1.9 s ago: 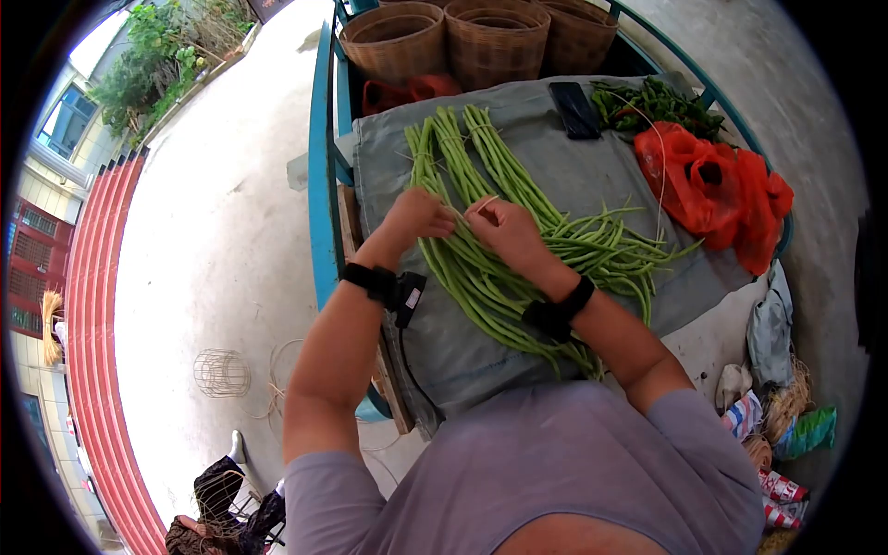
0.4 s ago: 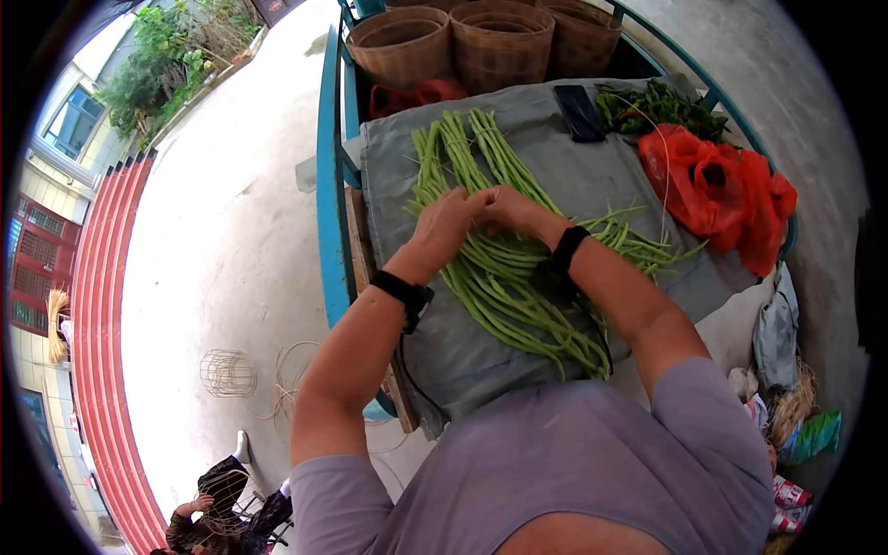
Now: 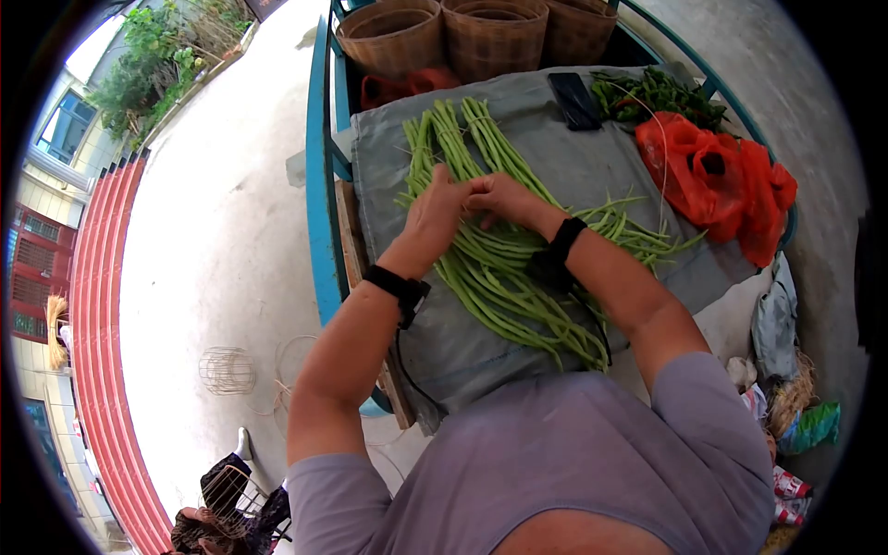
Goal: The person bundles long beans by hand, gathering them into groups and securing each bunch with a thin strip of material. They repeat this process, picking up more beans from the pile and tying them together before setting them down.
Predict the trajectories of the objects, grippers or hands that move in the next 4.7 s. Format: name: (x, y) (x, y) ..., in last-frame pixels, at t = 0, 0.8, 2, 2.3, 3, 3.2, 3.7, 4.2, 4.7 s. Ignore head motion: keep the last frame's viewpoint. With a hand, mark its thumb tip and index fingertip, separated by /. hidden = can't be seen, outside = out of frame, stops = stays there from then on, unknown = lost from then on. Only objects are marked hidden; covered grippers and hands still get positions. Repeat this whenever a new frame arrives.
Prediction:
bundle of long green beans: (513, 244) (514, 245) (547, 183) (574, 139) (572, 188) (578, 190) (590, 188) (578, 181) (578, 181)
thin tan tying strip: (465, 191) (463, 205) (470, 148) (514, 79) (543, 123) stops
left hand: (464, 205)/(480, 187) (443, 221)/(447, 218) (446, 289)/(432, 279) (451, 268)/(433, 267) (440, 252)/(420, 251) (442, 253)/(424, 252) (446, 255)/(432, 248) (438, 247)/(423, 242) (439, 246)/(425, 244)
right hand: (464, 201)/(460, 205) (472, 200)/(475, 200) (531, 182)/(520, 172) (563, 109)/(541, 117) (574, 204)/(586, 173) (579, 212)/(582, 186) (600, 217)/(614, 198) outside unknown

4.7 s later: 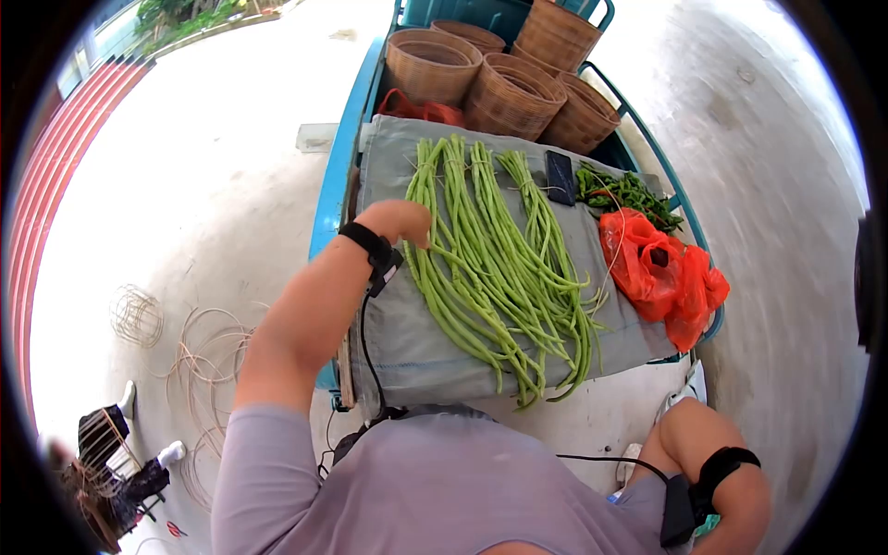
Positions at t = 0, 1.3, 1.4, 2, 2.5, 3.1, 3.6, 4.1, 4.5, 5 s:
thin tan tying strip: (533, 189) (533, 189) (533, 189) hidden hidden (527, 185) (540, 184) (525, 173) stops
left hand: (422, 247)/(408, 243) (446, 218)/(450, 207) (475, 234)/(482, 219) (558, 248)/(561, 225) (561, 244)/(558, 224) (555, 249)/(551, 231) (547, 245)/(548, 227) (538, 203)/(516, 192) (534, 203)/(525, 194) (534, 204)/(524, 195)
right hand: outside (674, 335)/(661, 329) (596, 222)/(590, 216) (541, 184)/(535, 178) (530, 186)/(526, 178) (544, 174)/(541, 168) (551, 182)/(549, 186) (534, 174)/(533, 180) (537, 176)/(534, 168) (528, 173)/(528, 169)

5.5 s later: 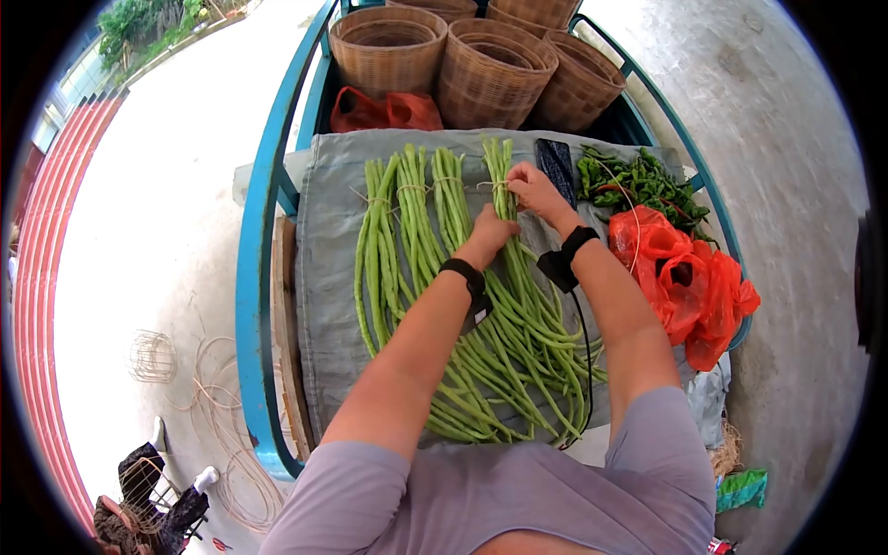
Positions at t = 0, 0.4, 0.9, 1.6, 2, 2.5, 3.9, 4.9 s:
bundle of long green beans: (457, 239) (457, 239) (457, 239) (457, 239) (457, 239) (488, 289) (479, 290) (479, 290)
bundle of long green beans: (423, 261) (423, 261) (423, 261) (423, 261) (423, 261) (423, 261) (423, 261) (449, 292)
thin tan tying strip: (497, 183) (491, 188) (501, 200) (606, 265) hidden hidden hidden hidden
thin tan tying strip: (447, 179) (447, 179) (447, 179) (447, 179) (447, 179) (442, 180) (484, 220) hidden
left hand: (516, 226)/(507, 213) (519, 228)/(501, 213) (518, 225)/(499, 212) (532, 225)/(495, 202) (485, 250)/(454, 207) (488, 250)/(453, 208) (446, 296)/(438, 250) (421, 301)/(427, 252)
right hand: (508, 182)/(509, 182) (501, 191)/(516, 186) (509, 210)/(513, 217) (611, 294)/(618, 303) (538, 243)/(543, 232) (451, 179)/(451, 173) (489, 231)/(488, 219) (393, 197)/(399, 195)

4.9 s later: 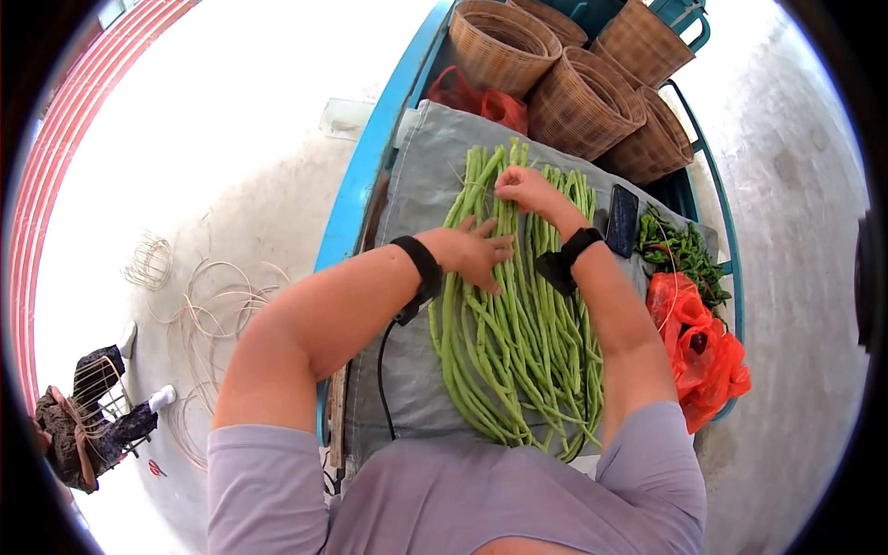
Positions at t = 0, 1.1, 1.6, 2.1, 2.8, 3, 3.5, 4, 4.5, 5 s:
bundle of long green beans: (461, 305) (461, 305) (461, 305) (465, 296) (463, 288) (460, 281) (494, 264) stops
thin tan tying strip: (499, 186) (516, 175) (534, 116) (650, 252) hidden hidden hidden hidden hidden hidden
thin tan tying strip: (473, 185) (473, 185) (473, 185) (474, 186) (486, 184) (490, 177) (509, 170) (510, 173) (524, 179) (530, 178)
left hand: (496, 294)/(508, 251) (483, 292)/(509, 250) (490, 283)/(517, 240) (471, 230)/(453, 197) (468, 219)/(481, 205) (495, 203)/(490, 191) (513, 129)/(537, 171) (515, 128)/(535, 166) (525, 143)/(544, 174) (554, 201)/(555, 195)
right hand: (498, 190)/(502, 189) (524, 180)/(526, 179) (578, 146)/(567, 146) (639, 271)/(646, 257) (492, 217)/(494, 198) (490, 219)/(496, 196) (560, 197)/(557, 186) (536, 195)/(550, 174) (548, 183)/(551, 174) (554, 188)/(559, 181)

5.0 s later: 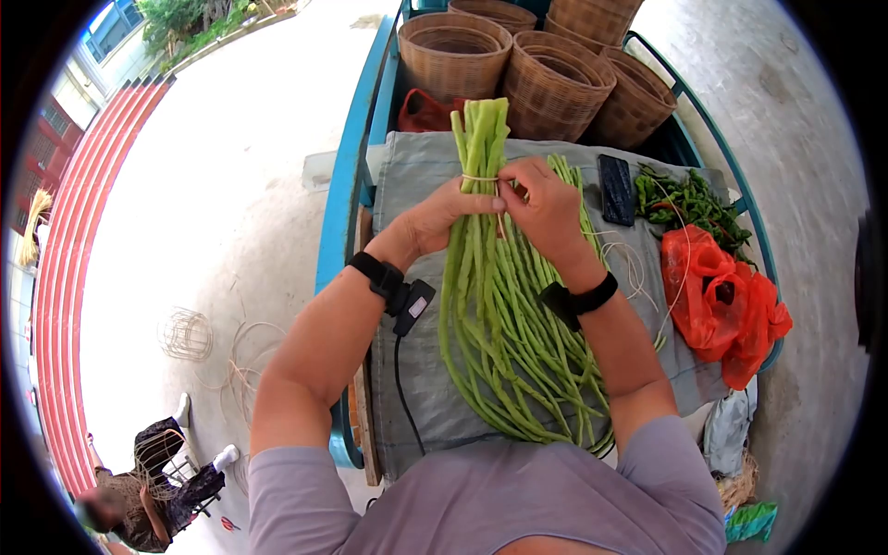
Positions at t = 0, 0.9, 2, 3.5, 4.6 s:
bundle of long green beans: (475, 271) (448, 303) (488, 388) hidden hidden
bunch of loose long green beans: hidden hidden hidden (445, 294) (423, 274)
thin tan tying strip: (490, 180) (534, 135) hidden hidden hidden
left hand: (503, 198)/(510, 190) (478, 223)/(476, 220) (494, 235)/(495, 230) (400, 186)/(405, 188) (414, 161)/(444, 162)
right hand: (504, 184)/(506, 177) (580, 201)/(568, 201) (539, 484)/(534, 471) (445, 254)/(470, 249) (432, 278)/(437, 253)

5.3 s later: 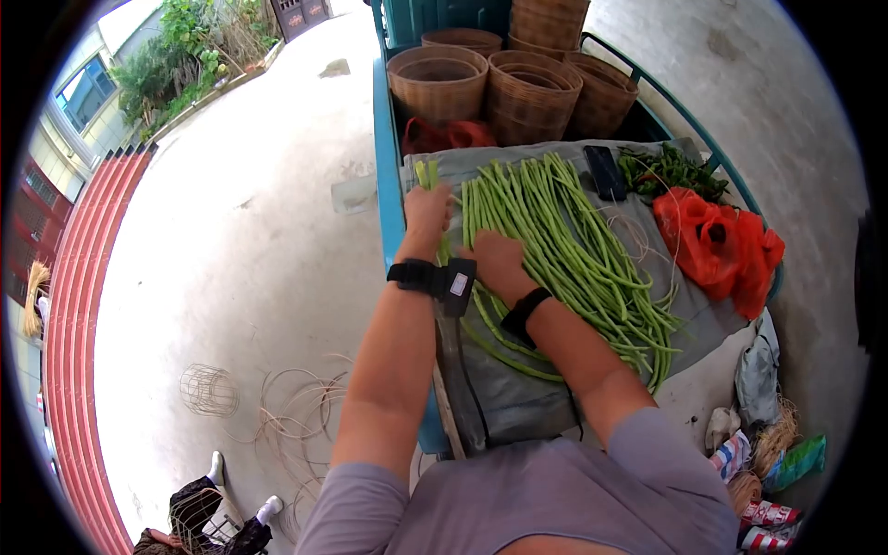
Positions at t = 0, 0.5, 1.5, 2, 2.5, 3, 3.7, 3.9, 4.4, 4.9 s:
bunch of loose long green beans: (452, 284) (455, 288) (475, 271) (476, 270) (470, 266) (474, 281) (472, 290) (474, 289) (481, 272) (488, 258)
left hand: (450, 185)/(444, 192) (446, 184)/(441, 190) (445, 160)/(452, 164) (441, 153)/(444, 156) (462, 162)/(453, 164) (447, 178)/(446, 191) (446, 174)/(448, 190) (446, 178)/(447, 191) (458, 169)/(461, 175) (470, 162)/(488, 167)
right hand: (470, 257)/(482, 248) (476, 238)/(490, 227) (473, 264)/(481, 237) (481, 254)/(483, 239) (451, 262)/(467, 231) (485, 240)/(488, 238) (484, 249)/(489, 239) (473, 259)/(477, 249) (490, 247)/(494, 226) (492, 246)/(492, 223)

